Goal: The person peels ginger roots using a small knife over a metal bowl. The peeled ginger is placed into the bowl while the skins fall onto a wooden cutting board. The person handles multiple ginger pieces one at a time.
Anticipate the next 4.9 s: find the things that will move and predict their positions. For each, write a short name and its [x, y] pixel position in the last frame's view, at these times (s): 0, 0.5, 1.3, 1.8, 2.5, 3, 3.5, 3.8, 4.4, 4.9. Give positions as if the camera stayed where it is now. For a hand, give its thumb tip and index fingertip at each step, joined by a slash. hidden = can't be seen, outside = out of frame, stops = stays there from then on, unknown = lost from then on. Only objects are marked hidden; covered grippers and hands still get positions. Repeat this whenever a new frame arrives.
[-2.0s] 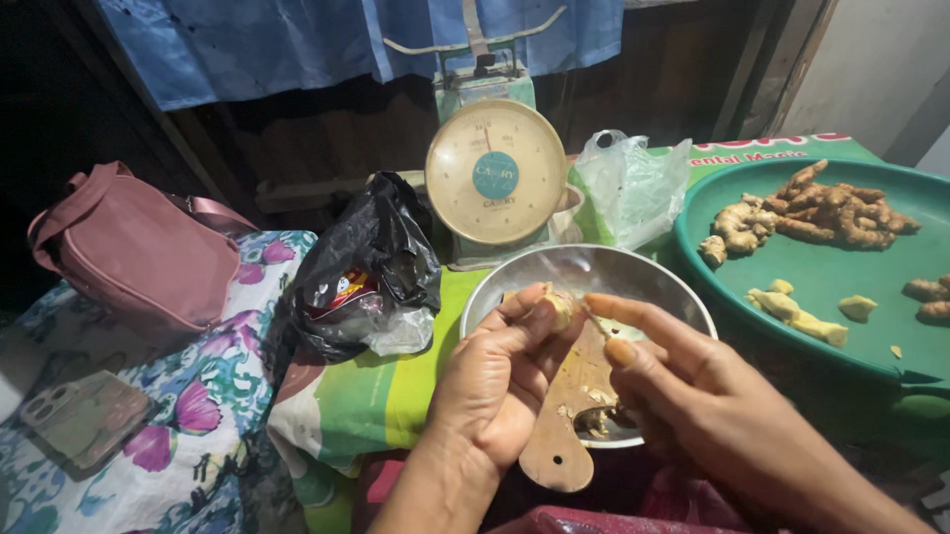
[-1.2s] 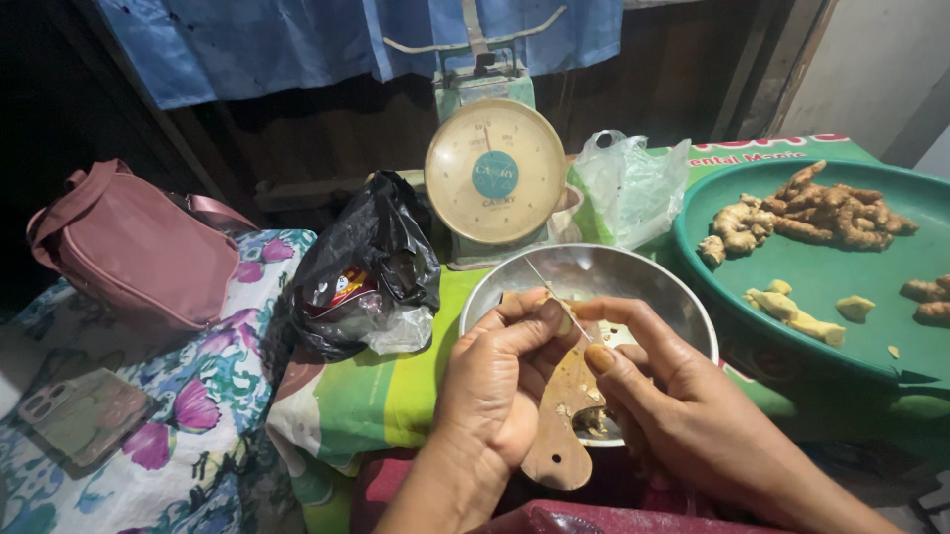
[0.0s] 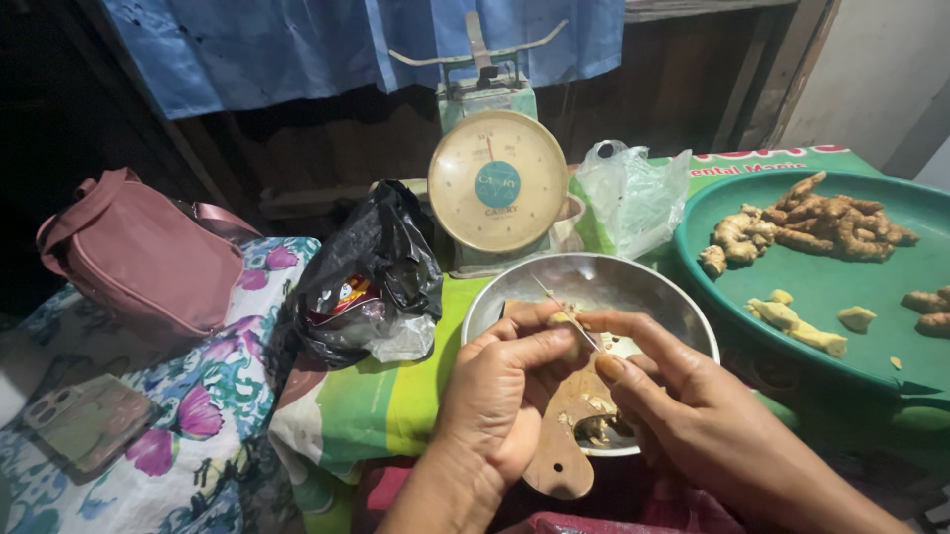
small steel knife: [597, 349] [599, 348] [623, 349] [627, 349] [593, 357] [598, 351] [589, 347] [599, 334] [620, 336] [672, 379]
right hand: [607, 368]/[584, 334] [614, 372]/[588, 334] [630, 328]/[606, 330] [637, 336]/[616, 321] [608, 373]/[586, 328] [594, 370]/[583, 323] [595, 368]/[588, 335] [606, 352]/[592, 329] [643, 341]/[618, 346] [653, 333]/[628, 342]

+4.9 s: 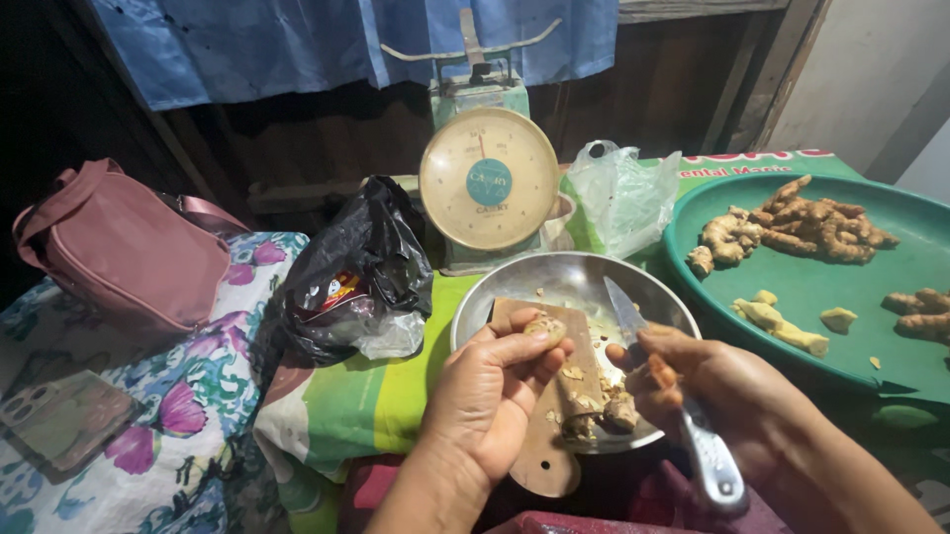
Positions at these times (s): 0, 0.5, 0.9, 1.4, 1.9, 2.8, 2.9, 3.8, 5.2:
small steel knife: [662, 377] [632, 354] [605, 345] [579, 359] [576, 349] [578, 341] [600, 353] [569, 346] [601, 355]
small ginger piece: [545, 331] [553, 338] [551, 329] [543, 323] [552, 331] [557, 334] [560, 333] [547, 321] [565, 336]
left hand: [538, 339]/[531, 319] [539, 335]/[539, 313] [537, 337]/[542, 311] [537, 333]/[535, 308] [547, 342]/[542, 318] [551, 340]/[548, 318] [549, 328]/[550, 311] [545, 336]/[538, 302] [557, 340]/[558, 314]
right hand: [644, 332]/[619, 340] [635, 325]/[591, 355] [619, 354]/[597, 326] [595, 377]/[563, 328] [583, 373]/[564, 345] [590, 361]/[579, 336] [613, 344]/[589, 347] [582, 365]/[571, 351] [607, 337]/[598, 345]

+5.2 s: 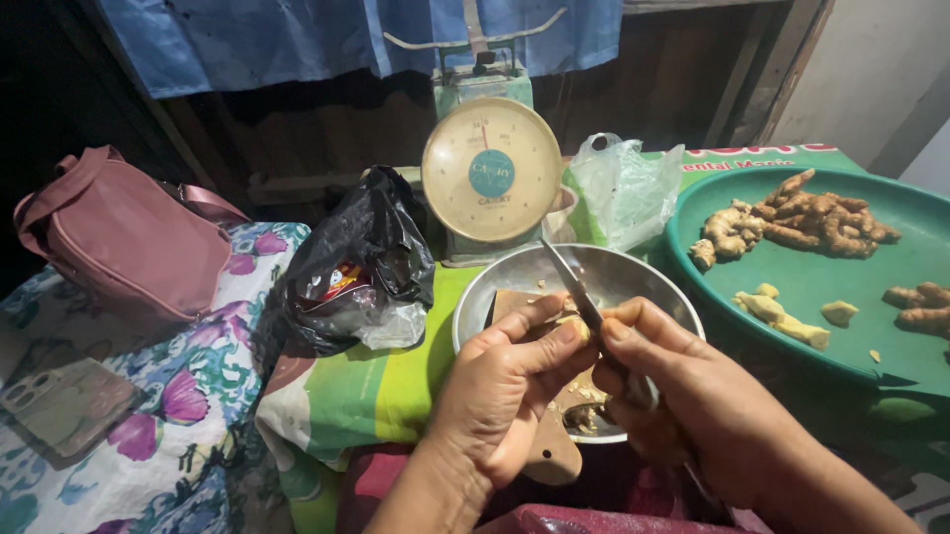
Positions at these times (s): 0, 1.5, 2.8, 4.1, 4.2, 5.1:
small steel knife: [609, 347] [579, 341] [626, 366] [573, 342] [589, 331] [578, 333]
small ginger piece: [573, 328] [545, 316] [556, 331] stops
left hand: [565, 332]/[565, 306] [542, 331]/[527, 295] [546, 332]/[537, 316] [541, 336]/[535, 312] [552, 344]/[541, 323] [555, 338]/[543, 317]
right hand: [615, 329]/[605, 337] [583, 360]/[570, 323] [618, 316]/[575, 357] [586, 361]/[572, 332] [591, 337]/[581, 334] [587, 351]/[580, 340]

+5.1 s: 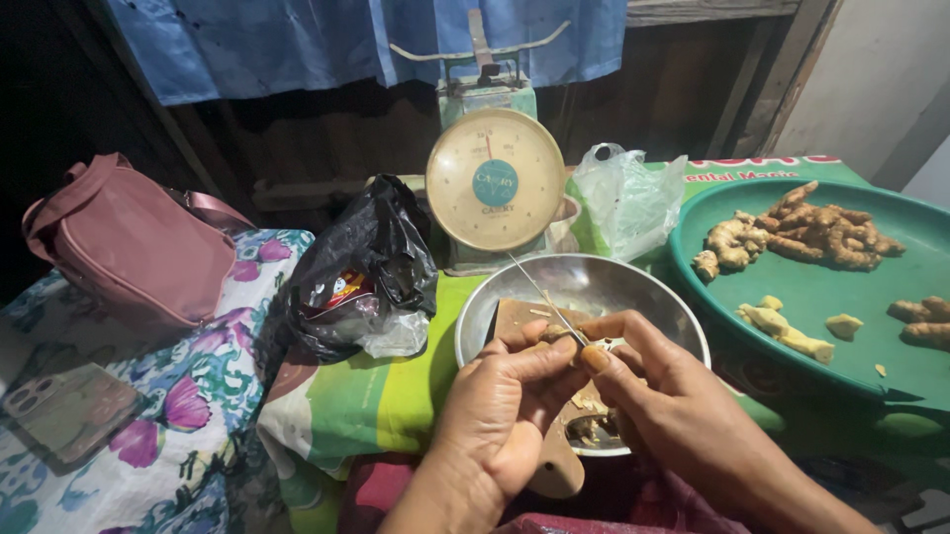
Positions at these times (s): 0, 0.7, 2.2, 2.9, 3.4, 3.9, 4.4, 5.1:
small steel knife: [582, 341] [614, 345] [607, 360] [648, 304] [623, 329] [680, 350] [610, 373] [660, 346]
small ginger piece: [561, 338] [556, 339] [561, 354] [536, 338] [536, 334] [464, 330] [448, 340] [463, 340]
small wooden cutting board: [567, 403] [567, 403] [567, 403] [567, 403] [567, 403] [567, 403] [548, 363] [579, 312]
left hand: [559, 346]/[546, 325] [552, 345]/[554, 316] [552, 344]/[554, 336] [521, 338]/[527, 320] [514, 335]/[524, 321] [442, 321]/[459, 324] [427, 332]/[446, 334] [446, 331]/[454, 329]
right hand: [591, 359]/[584, 348] [620, 341]/[596, 322] [615, 335]/[606, 348] [640, 292]/[622, 356] [612, 342]/[604, 319] [636, 351]/[631, 340] [587, 399]/[590, 387] [642, 343]/[632, 353]

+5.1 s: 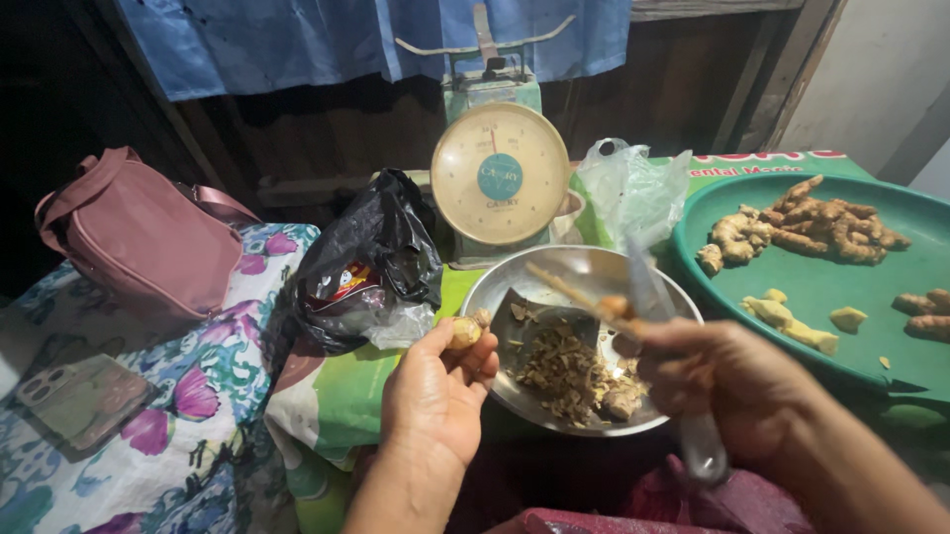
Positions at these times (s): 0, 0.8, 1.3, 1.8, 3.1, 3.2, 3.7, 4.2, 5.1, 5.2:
small steel knife: [663, 338] [595, 420] [622, 360] [598, 328] [558, 351] [558, 350] [560, 344] [567, 338] [563, 330] [581, 349]
small ginger piece: [466, 331] [505, 340] [529, 340] [534, 336] [536, 322] [536, 321] [544, 327] [543, 321] [555, 337] [546, 341]
small wooden cutting board: [585, 300] [569, 364] [552, 367] stops
left hand: [449, 321]/[458, 320] [502, 340]/[494, 324] [509, 335]/[512, 327] [515, 332]/[522, 326] [517, 326]/[525, 319] [518, 326]/[524, 320] [533, 331]/[527, 327] [537, 324]/[529, 317] [539, 335]/[539, 331] [529, 339]/[534, 332]
right hand: [646, 336]/[636, 345] [566, 437]/[554, 421] [591, 368]/[597, 339] [595, 336]/[580, 301] [578, 375]/[559, 329] [571, 377]/[554, 325] [571, 362]/[556, 329] [577, 365]/[561, 326] [574, 352]/[557, 327] [584, 342]/[562, 329]

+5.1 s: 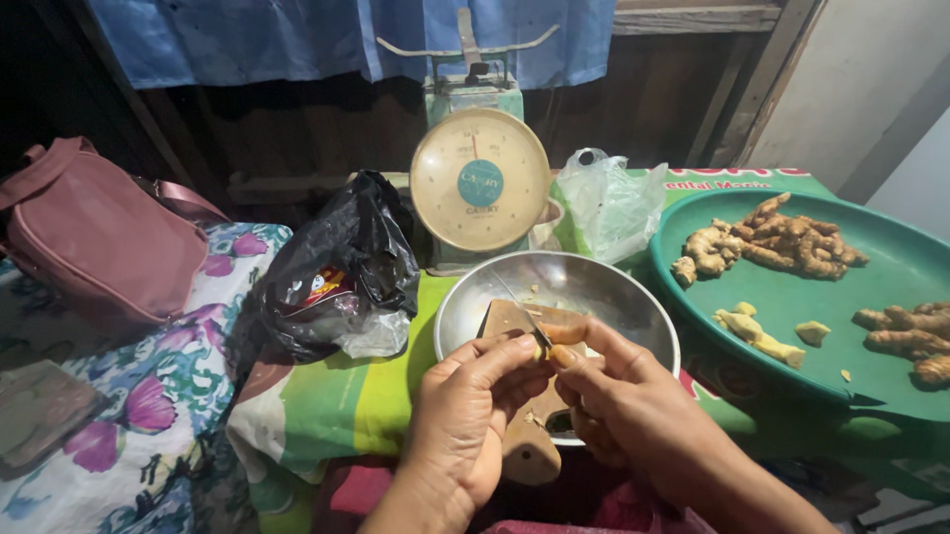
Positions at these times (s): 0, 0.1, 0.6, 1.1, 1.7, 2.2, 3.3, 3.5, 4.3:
small steel knife: [546, 341] [564, 361] [616, 360] [620, 357] [568, 362] [559, 348] [556, 353] stops
small ginger piece: [537, 349] [528, 352] [523, 353] [552, 369] [542, 353] [543, 352] [525, 331] [528, 333] [536, 332]
left hand: [522, 347]/[522, 342] [512, 350]/[517, 343] [524, 354]/[516, 349] [557, 375]/[552, 362] [536, 351]/[539, 334] [548, 349]/[549, 336] [527, 334]/[519, 315] [518, 335]/[508, 317] [523, 337]/[522, 323]
right hand: [557, 364]/[539, 338] [566, 354]/[544, 340] [601, 322]/[595, 377] [613, 331]/[588, 348] [582, 376]/[560, 340] [559, 359]/[549, 349] [572, 374]/[556, 344] [569, 377]/[551, 339] [563, 377]/[553, 335]

